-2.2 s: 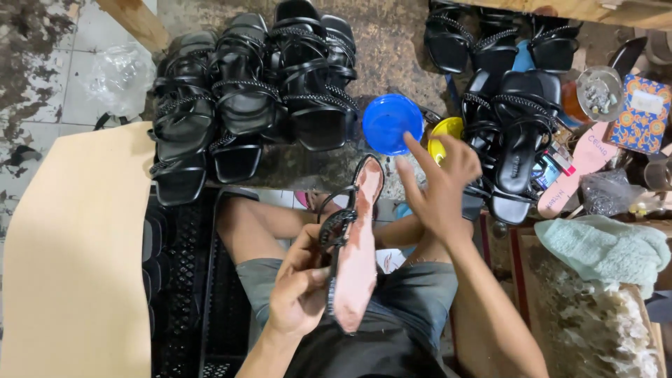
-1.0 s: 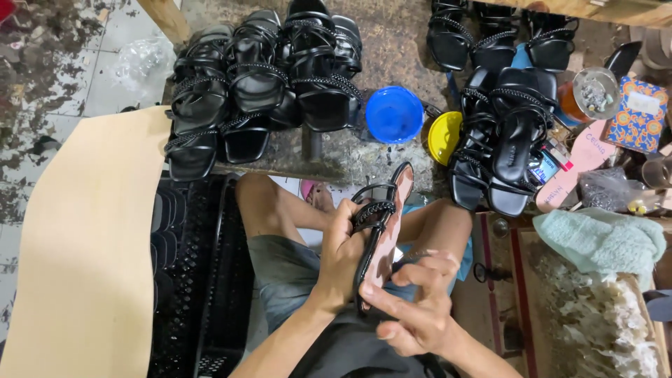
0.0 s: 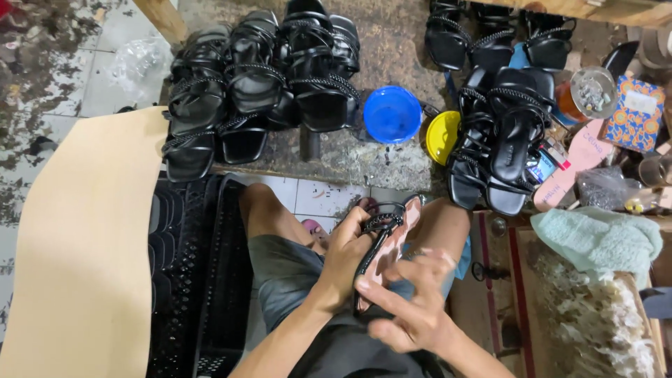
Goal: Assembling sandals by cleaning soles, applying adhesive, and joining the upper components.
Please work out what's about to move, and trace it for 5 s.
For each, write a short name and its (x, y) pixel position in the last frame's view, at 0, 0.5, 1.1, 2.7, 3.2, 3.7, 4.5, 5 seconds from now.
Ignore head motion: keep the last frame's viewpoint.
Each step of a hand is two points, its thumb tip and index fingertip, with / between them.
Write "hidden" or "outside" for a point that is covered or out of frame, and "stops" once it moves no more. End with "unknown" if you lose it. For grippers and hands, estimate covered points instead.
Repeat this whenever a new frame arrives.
black strappy sandal with pink underside: (386, 250) (382, 243) (379, 229) (357, 215) (345, 245) (325, 235) (340, 220) (351, 231)
left hand: (376, 233)/(373, 236) (375, 227)/(368, 228) (380, 227)/(375, 219) (331, 202)/(352, 193) (352, 252)/(375, 223) (332, 230)/(349, 200) (305, 218)/(313, 194) (295, 196)/(306, 176)
right hand: (384, 332)/(366, 281) (380, 319)/(364, 274) (395, 294)/(383, 257) (341, 299)/(324, 244) (376, 255)/(389, 196) (369, 203)/(380, 163) (372, 233)/(349, 196) (339, 273)/(333, 218)

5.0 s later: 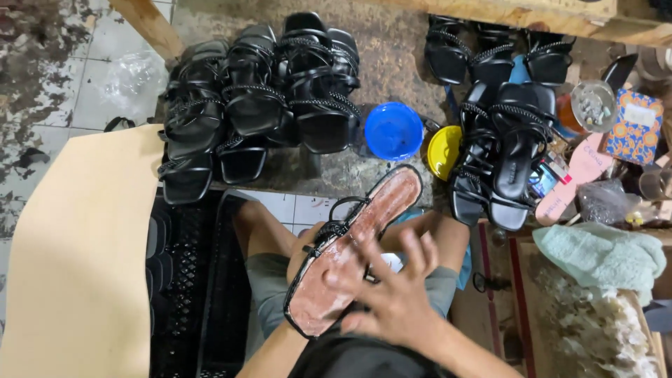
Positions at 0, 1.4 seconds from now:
left hand: (291, 215)/(303, 195) (330, 228)/(391, 210)
right hand: (342, 321)/(335, 263) (382, 286)/(385, 215)

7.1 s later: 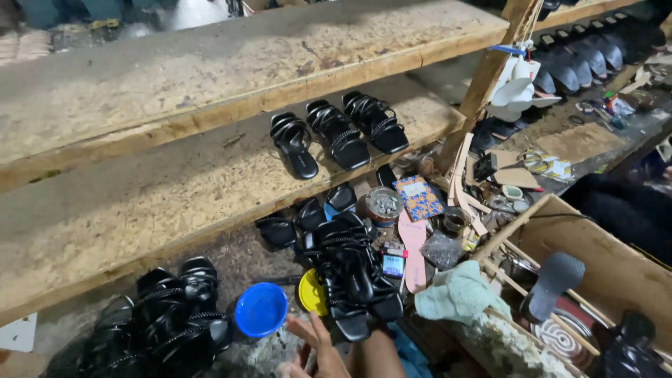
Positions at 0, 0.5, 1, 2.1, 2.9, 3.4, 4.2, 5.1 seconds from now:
right hand: (288, 361)/(312, 309) outside/(301, 352) outside/(283, 373) outside outside outside outside outside

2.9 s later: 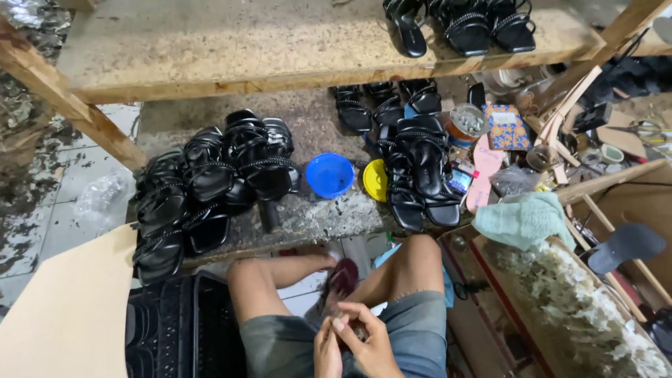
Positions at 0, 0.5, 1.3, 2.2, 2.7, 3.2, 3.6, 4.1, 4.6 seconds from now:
black strappy sandal with pink underside: (424, 154) (424, 154) (424, 154) (424, 154) (423, 153) (393, 156) (292, 261) (304, 292) (316, 274)
left hand: (344, 315)/(350, 323) (344, 325)/(347, 326) (346, 321)/(348, 333) (349, 307)/(349, 322) (339, 301)/(347, 312) (330, 260)/(329, 253) (276, 238)/(249, 217) (274, 267)/(279, 242) (302, 281)/(292, 226)
right hand: (339, 320)/(338, 307) (339, 326)/(338, 312) (342, 324)/(341, 309) (360, 293)/(359, 278) (431, 175)/(462, 169) (400, 203)/(431, 186) (341, 281)/(340, 224) (319, 191)/(323, 166) (350, 192)/(336, 191)

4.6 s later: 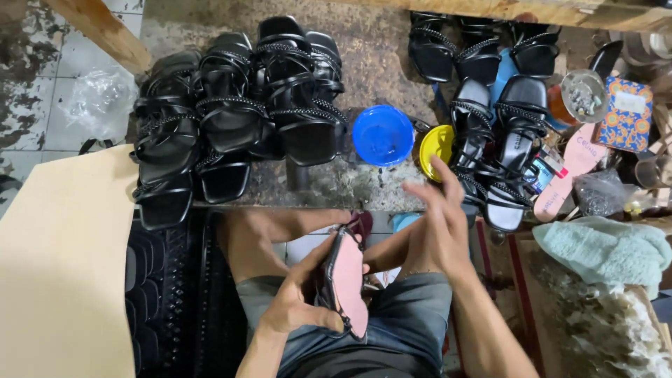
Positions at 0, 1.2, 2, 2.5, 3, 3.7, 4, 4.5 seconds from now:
black strappy sandal with pink underside: (348, 283) (398, 327) (399, 328) (387, 333) (375, 335) (338, 313) (335, 317) (361, 338)
left hand: (339, 326)/(335, 235) outside/(399, 286) outside/(398, 279) outside/(386, 280) (368, 366)/(387, 272) (315, 289)/(338, 244) (314, 289)/(347, 241) (350, 326)/(376, 261)
right hand: (426, 207)/(401, 192) (415, 368)/(386, 313) outside/(393, 312) outside/(387, 307) (390, 360)/(372, 307) (371, 165)/(381, 144) (400, 192)/(384, 190) (389, 357)/(384, 330)

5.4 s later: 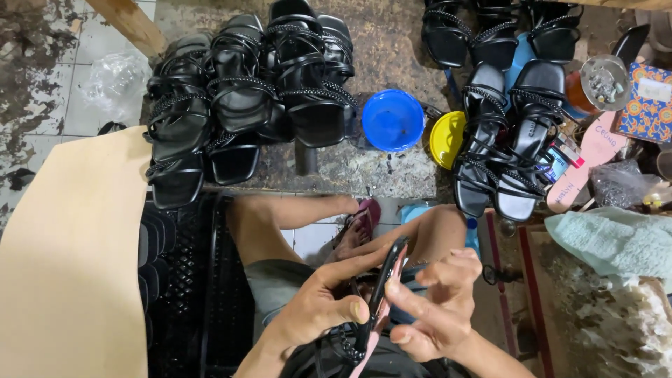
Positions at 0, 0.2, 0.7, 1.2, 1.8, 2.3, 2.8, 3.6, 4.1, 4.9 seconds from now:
black strappy sandal with pink underside: (373, 317) (369, 318) (359, 309) (327, 278) (351, 282) (375, 302) (379, 308) (384, 309) (376, 301) (370, 298)
left hand: (367, 306)/(392, 251) (365, 301)/(389, 250) (344, 253)/(352, 251) (296, 269)/(317, 253) (310, 293)/(340, 269) (330, 327)/(338, 340) (342, 343)/(363, 341) (347, 338)/(382, 296) (349, 325)/(377, 299) (345, 315)/(369, 294)
right hand: (400, 334)/(388, 286) (394, 348)/(380, 306) (396, 275)/(440, 203) (382, 181)/(396, 135) (428, 245)/(408, 216) (393, 355)/(380, 310) (405, 353)/(396, 296) (412, 367)/(403, 310) (385, 346)/(397, 295) (379, 338)/(388, 306)

